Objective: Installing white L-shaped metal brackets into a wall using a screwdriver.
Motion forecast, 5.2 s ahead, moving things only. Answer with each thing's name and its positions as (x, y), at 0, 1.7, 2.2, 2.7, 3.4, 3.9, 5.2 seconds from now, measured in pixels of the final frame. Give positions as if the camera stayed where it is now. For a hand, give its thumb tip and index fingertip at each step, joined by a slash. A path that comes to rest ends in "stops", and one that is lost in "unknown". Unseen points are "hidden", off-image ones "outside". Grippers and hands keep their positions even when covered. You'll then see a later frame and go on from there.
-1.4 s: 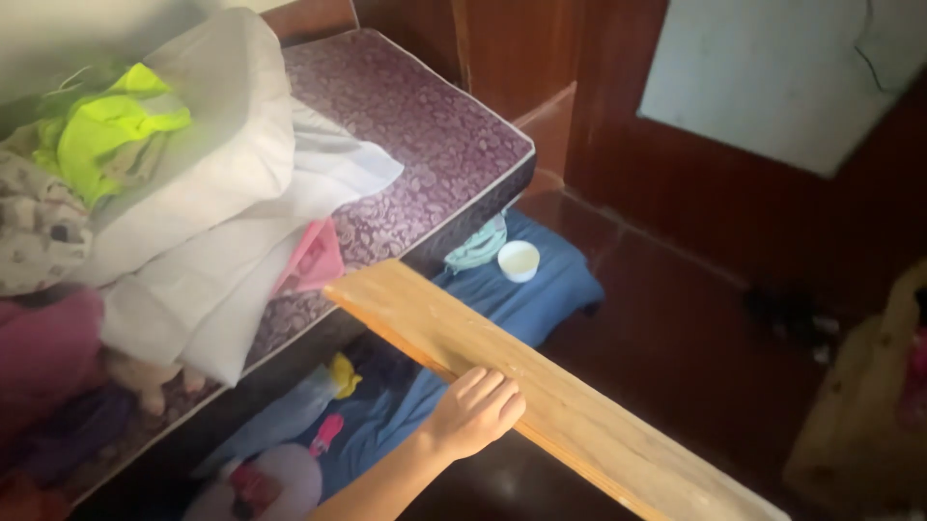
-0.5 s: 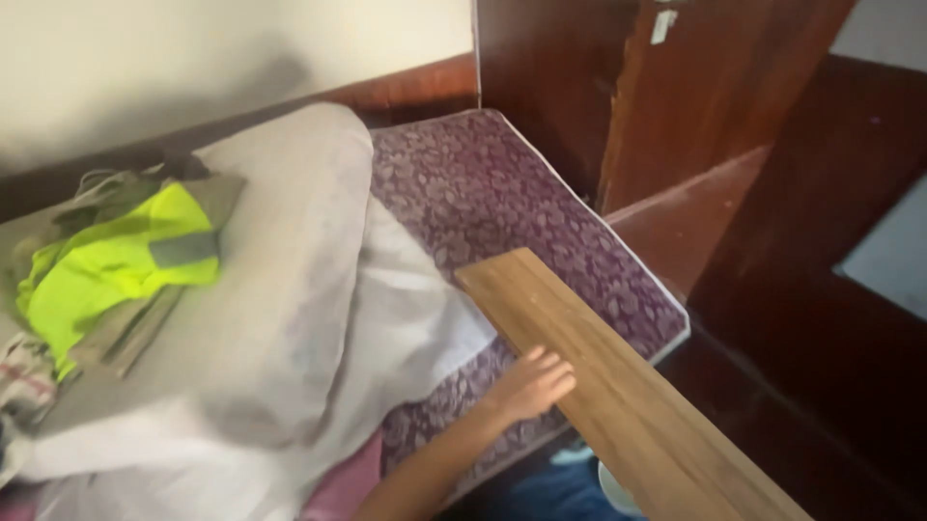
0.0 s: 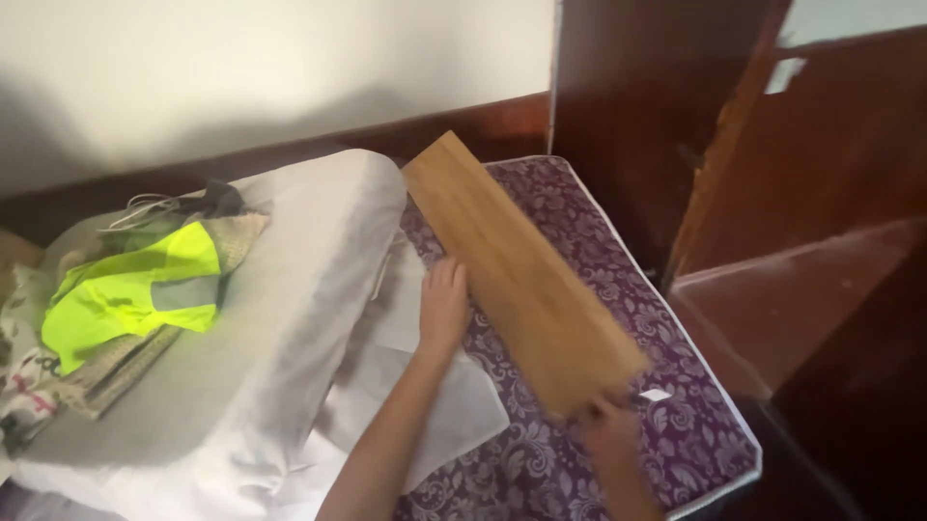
left hand: (463, 288)/(463, 265) outside unknown

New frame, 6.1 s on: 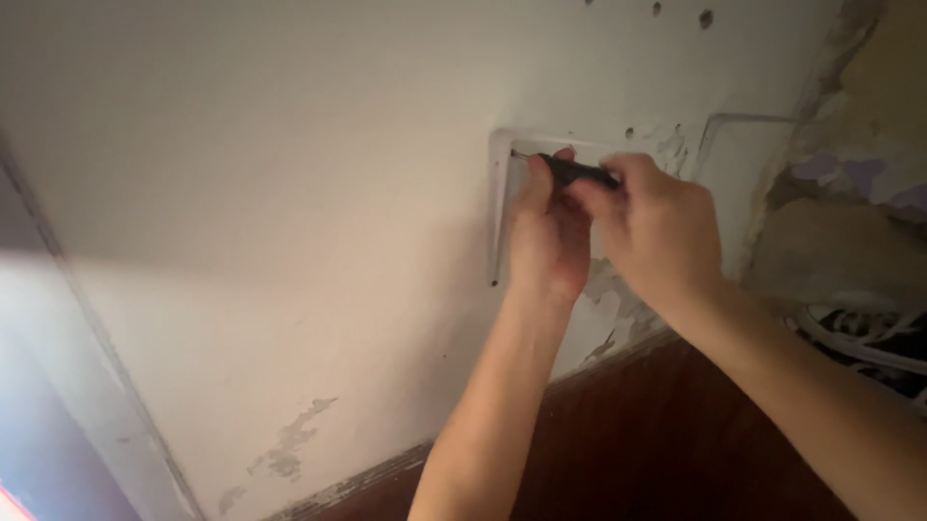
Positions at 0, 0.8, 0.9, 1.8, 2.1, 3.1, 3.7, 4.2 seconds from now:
black-handled screwdriver: (569, 171) (563, 157) (563, 160) (565, 163) (559, 172) (558, 175) (571, 176) (709, 219)
small dark screw: (514, 152) (511, 153) (512, 152) (509, 151) (505, 153) (499, 153) (487, 156) (478, 158)
left hand: (530, 164)/(565, 157) (528, 155)/(561, 151) (523, 151)/(558, 148) (529, 155)/(549, 144) (532, 158)/(548, 141) (522, 170)/(534, 147) (489, 152)/(509, 144) (496, 152)/(512, 147)
right hand: (574, 192)/(596, 169) (583, 172)/(600, 171) (580, 177)/(597, 158) (583, 180)/(599, 162) (575, 187)/(611, 167) (578, 186)/(593, 180) (587, 199)/(587, 191) (713, 239)/(737, 228)

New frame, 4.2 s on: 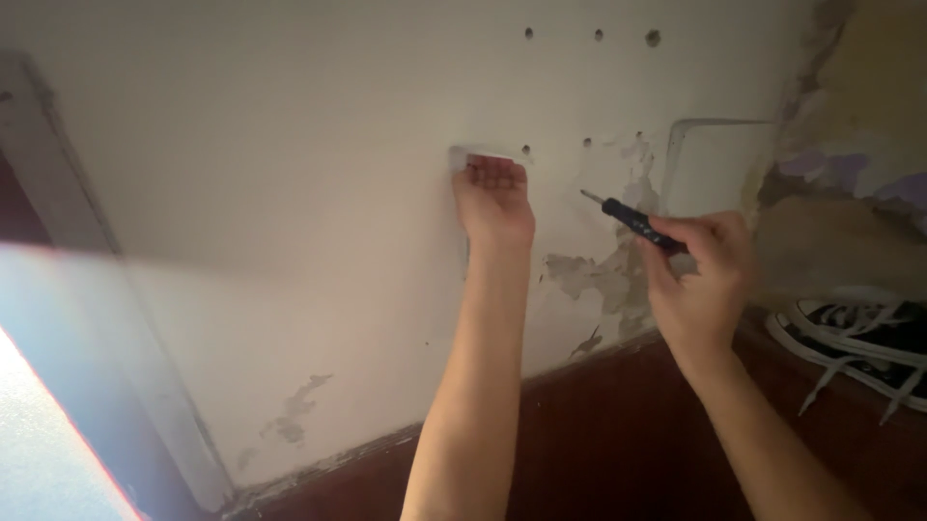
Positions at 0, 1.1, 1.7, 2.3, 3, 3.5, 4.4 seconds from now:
black-handled screwdriver: (633, 220) (641, 275) (580, 234) (590, 219) (607, 239) (560, 348) (485, 320)
white L-shaped metal bracket: (459, 162) (468, 170) (480, 177) (472, 184) stops
small dark screw: (469, 168) (483, 176) (516, 201) (532, 268) (513, 343) hidden hidden
left hand: (466, 163)/(478, 159) (483, 176)/(489, 177) (510, 214)/(518, 220) (524, 279)/(531, 294) (499, 345)/(506, 368) (473, 418)/(477, 432) (461, 317)/(471, 320)
right hand: (639, 238)/(655, 228) (629, 215)/(629, 209) (555, 172)/(563, 171) (559, 168)/(563, 169) (592, 188)/(585, 204) (568, 359)/(570, 347) (482, 323)/(500, 315)

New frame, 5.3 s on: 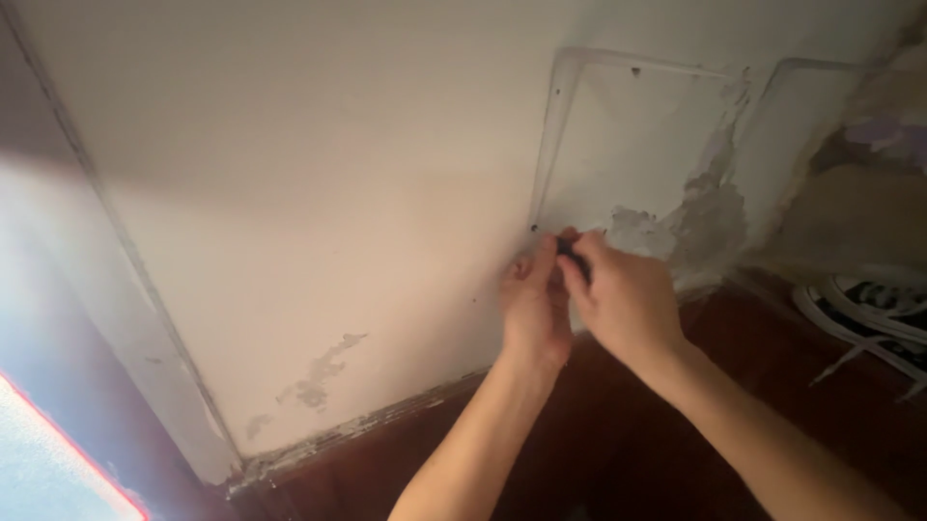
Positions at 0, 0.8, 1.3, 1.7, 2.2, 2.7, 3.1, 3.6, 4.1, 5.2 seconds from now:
black-handled screwdriver: (568, 252) (571, 246) (567, 247) (587, 246) (594, 240) (584, 235) (583, 232) (577, 250) (574, 243) (579, 240)
white L-shaped metal bracket: (565, 77) (565, 77) (426, 201) (416, 258) (461, 322) (488, 317) (517, 313) (525, 341) (530, 333) (525, 339)
small dark screw: (535, 227) (540, 224) (537, 227) (542, 223) (550, 217) (548, 214) (552, 213) (557, 229) (552, 221) (548, 218)
left hand: (546, 238)/(552, 244) (548, 234)/(541, 255) (529, 194)/(485, 202) (516, 237)/(514, 229) (533, 289)/(528, 275) (569, 332)/(579, 340) (515, 328)/(534, 334) (536, 352)/(548, 360) (543, 347)/(553, 355) (538, 354)/(548, 359)
right hand: (567, 254)/(577, 244) (567, 251)/(573, 276) (576, 270)/(596, 264) (586, 263)/(611, 266) (589, 254)/(599, 277) (589, 252)/(609, 251) (590, 233)/(596, 263) (580, 243)/(598, 256) (575, 251)/(596, 265) (570, 251)/(581, 264)

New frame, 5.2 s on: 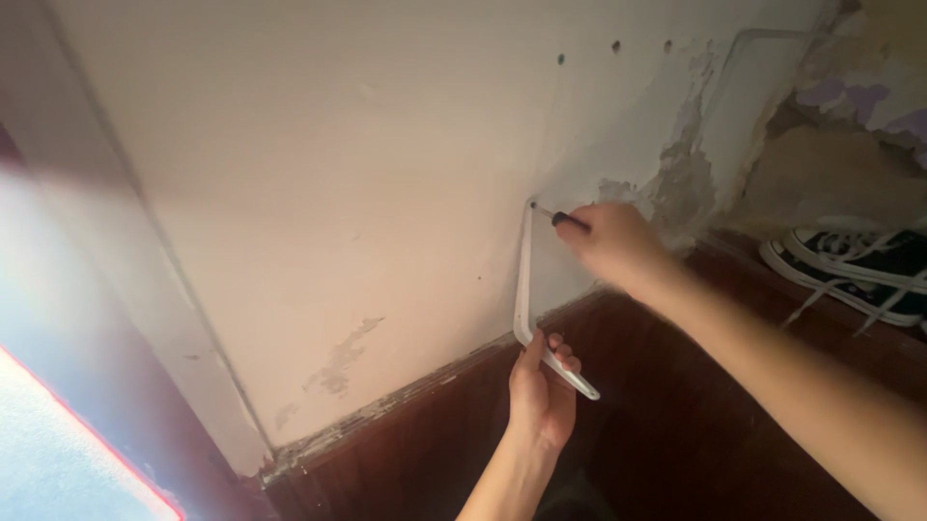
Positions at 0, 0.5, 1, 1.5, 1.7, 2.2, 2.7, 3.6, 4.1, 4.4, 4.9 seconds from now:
black-handled screwdriver: (566, 221) (575, 220) (588, 283) (618, 248) (619, 235) (617, 224) (586, 222) (589, 227) (594, 224) stops
white L-shaped metal bracket: (521, 321) (524, 324) (533, 317) (546, 301) (574, 309) (585, 313) (571, 313) stops
small dark screw: (533, 204) (538, 209) (538, 209) (538, 209) (538, 209) (538, 209) (540, 209) (554, 201) stops
left hand: (536, 334)/(545, 337) (537, 337)/(545, 340) (549, 327)/(560, 325) (537, 335)/(541, 360) (590, 301)/(585, 303) (592, 266)/(575, 284) (557, 232)/(592, 237) (544, 327)/(554, 361) (462, 383)/(459, 368) (458, 388)/(462, 367) (527, 359)/(532, 355)
right hand: (560, 232)/(569, 245) (593, 235)/(593, 228) (562, 285)/(571, 304) (617, 255)/(618, 241) (621, 235)/(628, 229) (618, 221)/(629, 218) (597, 224)/(606, 223) (594, 242)/(602, 229) (599, 237)/(608, 224) stops

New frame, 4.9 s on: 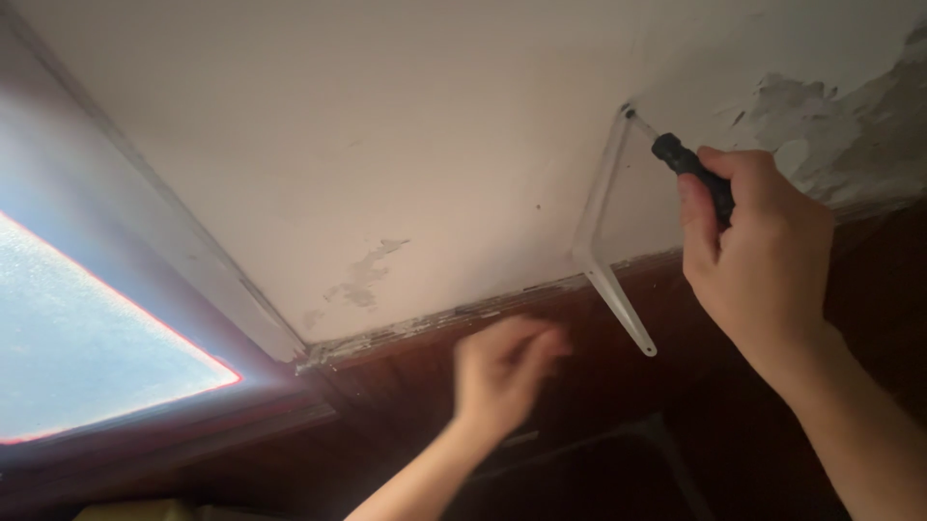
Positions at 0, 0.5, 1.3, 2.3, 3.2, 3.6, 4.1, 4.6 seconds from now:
black-handled screwdriver: (681, 159) (672, 152) (671, 170) (672, 159) (675, 167) (668, 158) (742, 191) (678, 260)
white L-shaped metal bracket: (585, 243) (585, 243) (585, 243) (585, 243) (585, 243) (585, 243) (585, 243) (623, 303)
left hand: (545, 328)/(554, 324) (602, 140)/(651, 140) (635, 145)/(654, 134) (648, 141)/(685, 143) (655, 153)/(689, 147) (654, 151)/(683, 143) (629, 123)/(684, 126) (643, 121)/(671, 133)
right hand: (682, 179)/(704, 159) (691, 190)/(694, 157) (679, 191)/(710, 159) (684, 162)/(696, 168) (712, 190)/(713, 174) (676, 200)/(702, 154) (739, 218)/(765, 183) (644, 278)/(636, 278)

